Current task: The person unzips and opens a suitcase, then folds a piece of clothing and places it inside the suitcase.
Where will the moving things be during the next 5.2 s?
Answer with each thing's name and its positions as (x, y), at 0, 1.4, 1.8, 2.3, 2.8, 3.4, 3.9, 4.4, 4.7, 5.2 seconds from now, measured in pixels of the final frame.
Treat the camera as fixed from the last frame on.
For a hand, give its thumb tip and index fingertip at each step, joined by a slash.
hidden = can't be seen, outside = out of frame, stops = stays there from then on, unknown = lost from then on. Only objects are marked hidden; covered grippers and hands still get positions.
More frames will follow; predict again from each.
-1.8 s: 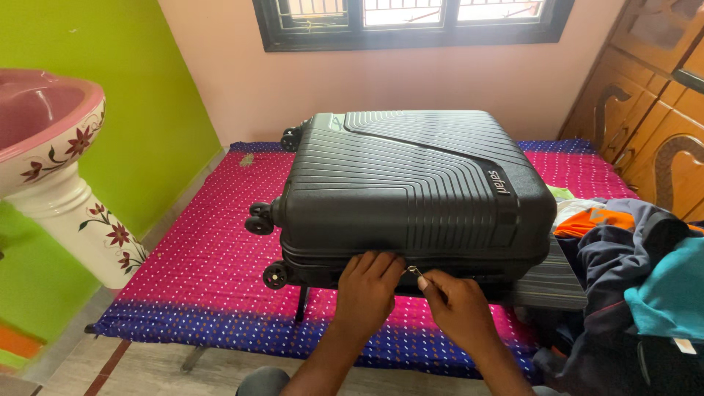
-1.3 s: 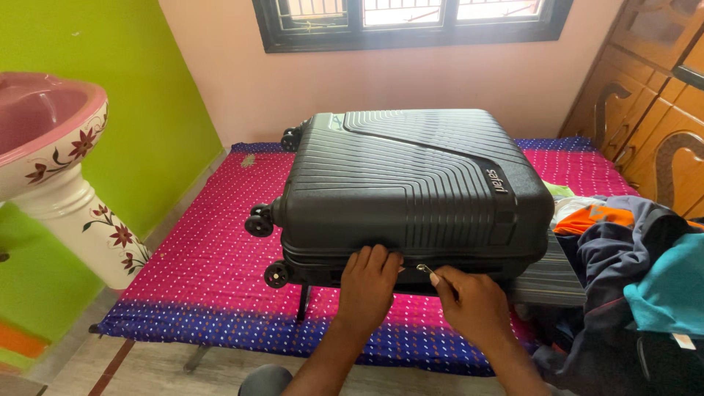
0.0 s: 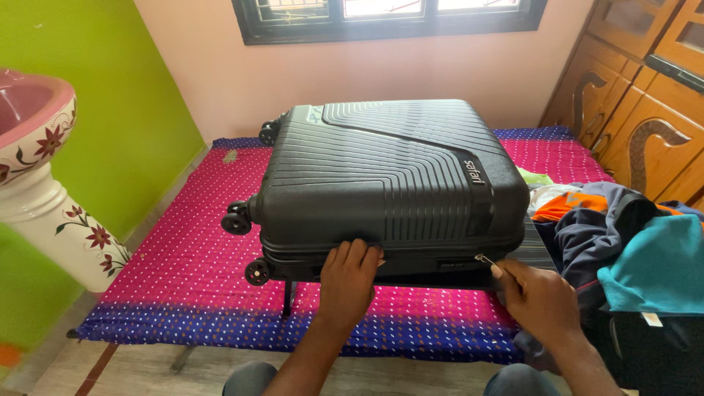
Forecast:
black hard-shell suitcase: (387, 189) (382, 191) (383, 192) (378, 193) stops
left hand: (375, 261)/(379, 253) (428, 269)/(436, 257) (431, 267)/(440, 259) (412, 288)/(433, 273) (373, 276)/(377, 278) (418, 306)/(424, 285) (421, 300)/(433, 282) stops
right hand: (499, 270)/(500, 264) (507, 255)/(515, 253) (503, 262)/(514, 261) (509, 273)/(513, 264) (465, 303)/(463, 295) (453, 305)/(453, 301) (458, 306)/(457, 302) (477, 300)/(478, 293) (494, 291)/(495, 287) (503, 271)/(505, 269)

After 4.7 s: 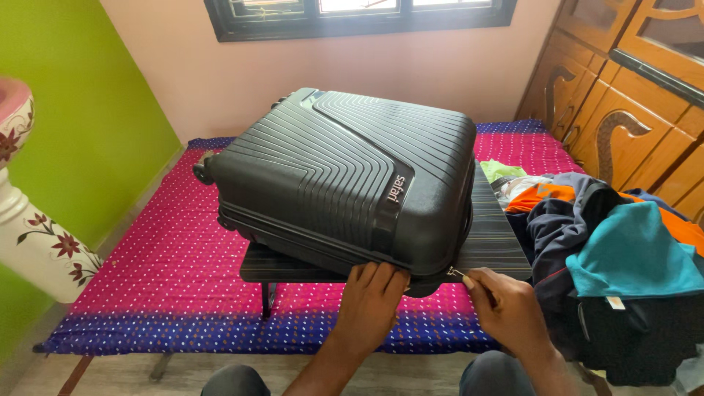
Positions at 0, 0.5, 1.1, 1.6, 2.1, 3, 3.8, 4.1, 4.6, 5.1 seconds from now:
black hard-shell suitcase: (349, 188) (350, 188) (351, 191) (349, 195) (352, 197) (346, 200) (346, 202) (346, 205) (343, 210) (338, 209)
left hand: (398, 293)/(407, 272) (396, 295)/(408, 272) (384, 306)/(395, 287) (362, 317)/(375, 298) (328, 324)/(343, 306) (434, 316)/(443, 270) (445, 271)/(444, 266) (422, 290)/(420, 286) (372, 316)/(374, 307) (341, 321)/(349, 307)
right hand: (467, 279)/(468, 274) (476, 258)/(478, 256) (478, 246)/(481, 244) (475, 242)/(480, 241) (478, 240)/(481, 236) (464, 244)/(463, 242) (466, 248)/(464, 245) (466, 258)/(462, 252) (478, 255)/(476, 249) (473, 258)/(471, 253)

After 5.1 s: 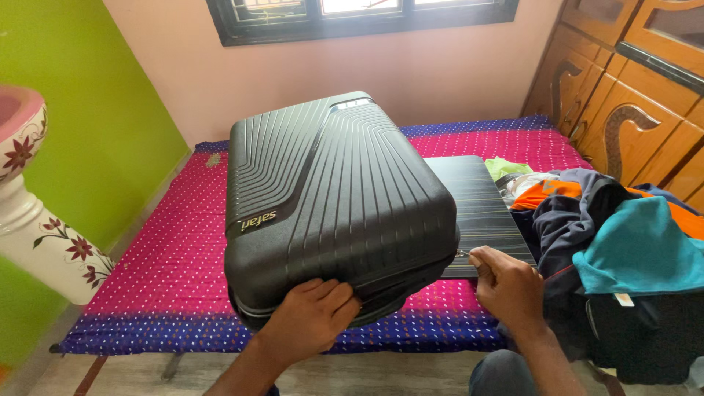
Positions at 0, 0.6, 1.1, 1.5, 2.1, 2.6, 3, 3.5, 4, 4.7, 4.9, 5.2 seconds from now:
black hard-shell suitcase: (339, 209) (327, 209) (326, 212) stops
left hand: (343, 321)/(350, 307) (340, 317)/(344, 300) (397, 305)/(404, 282) (394, 309)/(401, 285) (385, 319)/(390, 301) (380, 317)/(389, 304) (379, 317)/(387, 303) (365, 316)/(377, 292) (291, 273)/(297, 256) (203, 218)/(224, 206) (206, 221)/(226, 208) (223, 242)/(224, 226)
right hand: (475, 257)/(473, 252) (466, 266)/(462, 260) (461, 268)/(461, 265) (459, 269)/(458, 266) (457, 256)/(455, 254) (450, 249)/(448, 245) (450, 242)/(443, 237) (446, 246)/(447, 229) (427, 251)/(431, 230) (378, 242)/(397, 209) (386, 239)/(401, 210) (404, 232)/(415, 202)

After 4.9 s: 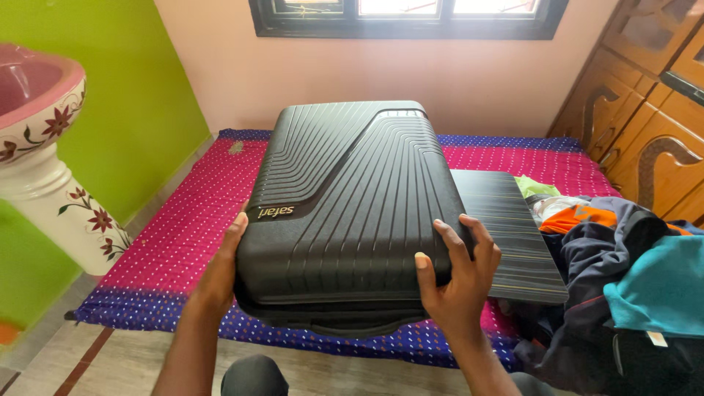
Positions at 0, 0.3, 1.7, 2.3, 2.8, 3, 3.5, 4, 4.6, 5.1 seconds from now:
black hard-shell suitcase: (354, 218) (355, 217) (345, 220) (320, 203) (331, 203) (335, 201) (311, 207) (351, 207) (389, 213) (400, 219)
left hand: (240, 215)/(257, 203) (253, 237)/(252, 221) (238, 196)/(269, 197) (182, 134)/(224, 137) (228, 101)/(218, 48) (261, 77)/(247, 22) (336, 69)/outside (482, 139)/(449, 33) (483, 333)/(484, 232) (478, 310)/(505, 264)
right hand: (419, 253)/(438, 225) (438, 248)/(451, 219) (443, 242)/(460, 222) (441, 241)/(439, 233) (485, 242)/(465, 237) (490, 243)/(469, 232) (417, 238)/(470, 151) (441, 218)/(581, 136) (520, 219)/(668, 174) (565, 260)/(678, 256)

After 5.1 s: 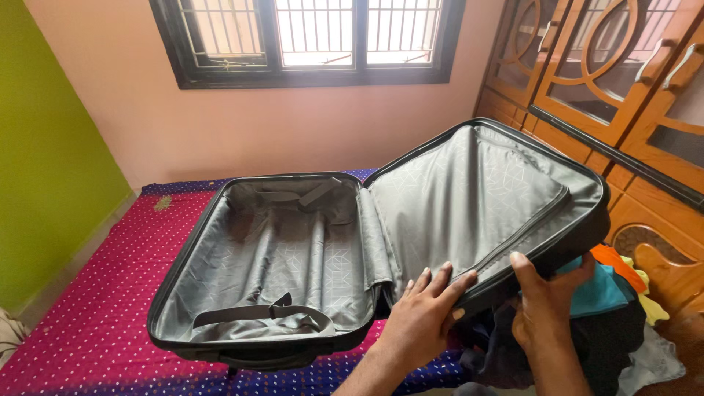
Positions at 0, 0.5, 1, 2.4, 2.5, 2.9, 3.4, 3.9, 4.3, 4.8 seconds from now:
black hard-shell suitcase: (374, 246) (364, 256) stops
left hand: (458, 315)/(473, 271) (433, 331)/(461, 293) (461, 323)/(448, 294) (380, 330)/(364, 263) (381, 329)/(365, 263) (380, 322)/(367, 265) (389, 318)/(368, 266) (382, 320)/(374, 263) (383, 307)/(386, 264) (566, 358)/(586, 334)
right hand: (514, 260)/(585, 244) (508, 295)/(543, 287) (506, 310)/(495, 307) (431, 287)/(437, 255) (431, 287)/(437, 255) (429, 288)/(434, 257) (425, 284)/(428, 253) (455, 247)/(450, 234) (513, 254)/(506, 247) (607, 280)/(599, 273)

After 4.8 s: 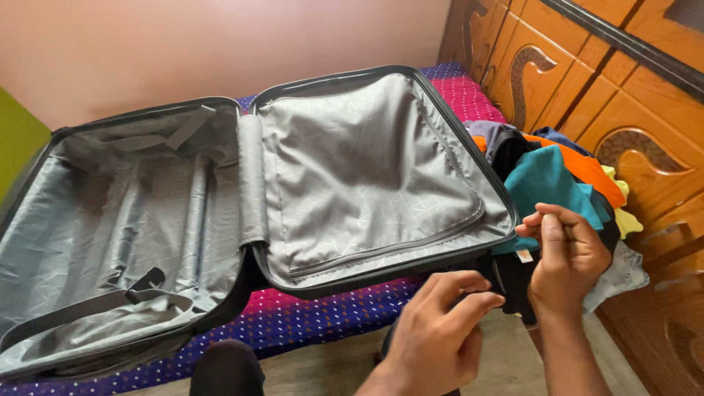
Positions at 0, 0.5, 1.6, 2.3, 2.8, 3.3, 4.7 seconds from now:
teal cloth garment: (548, 189) (548, 189) (589, 208) (581, 280) (541, 294) (480, 254) (310, 269)
left hand: (468, 327)/(493, 300) (535, 289)/(546, 258) (606, 250)/(597, 241) (599, 259)/(583, 254) (550, 245)/(546, 255) (422, 183)/(433, 189) (228, 174)/(268, 163)
right hand: (548, 216)/(540, 207) (605, 231)/(613, 222) (623, 205)/(629, 203) (639, 219)/(667, 198) (639, 192)/(605, 177) (594, 238)/(560, 219) (358, 209)/(355, 178)

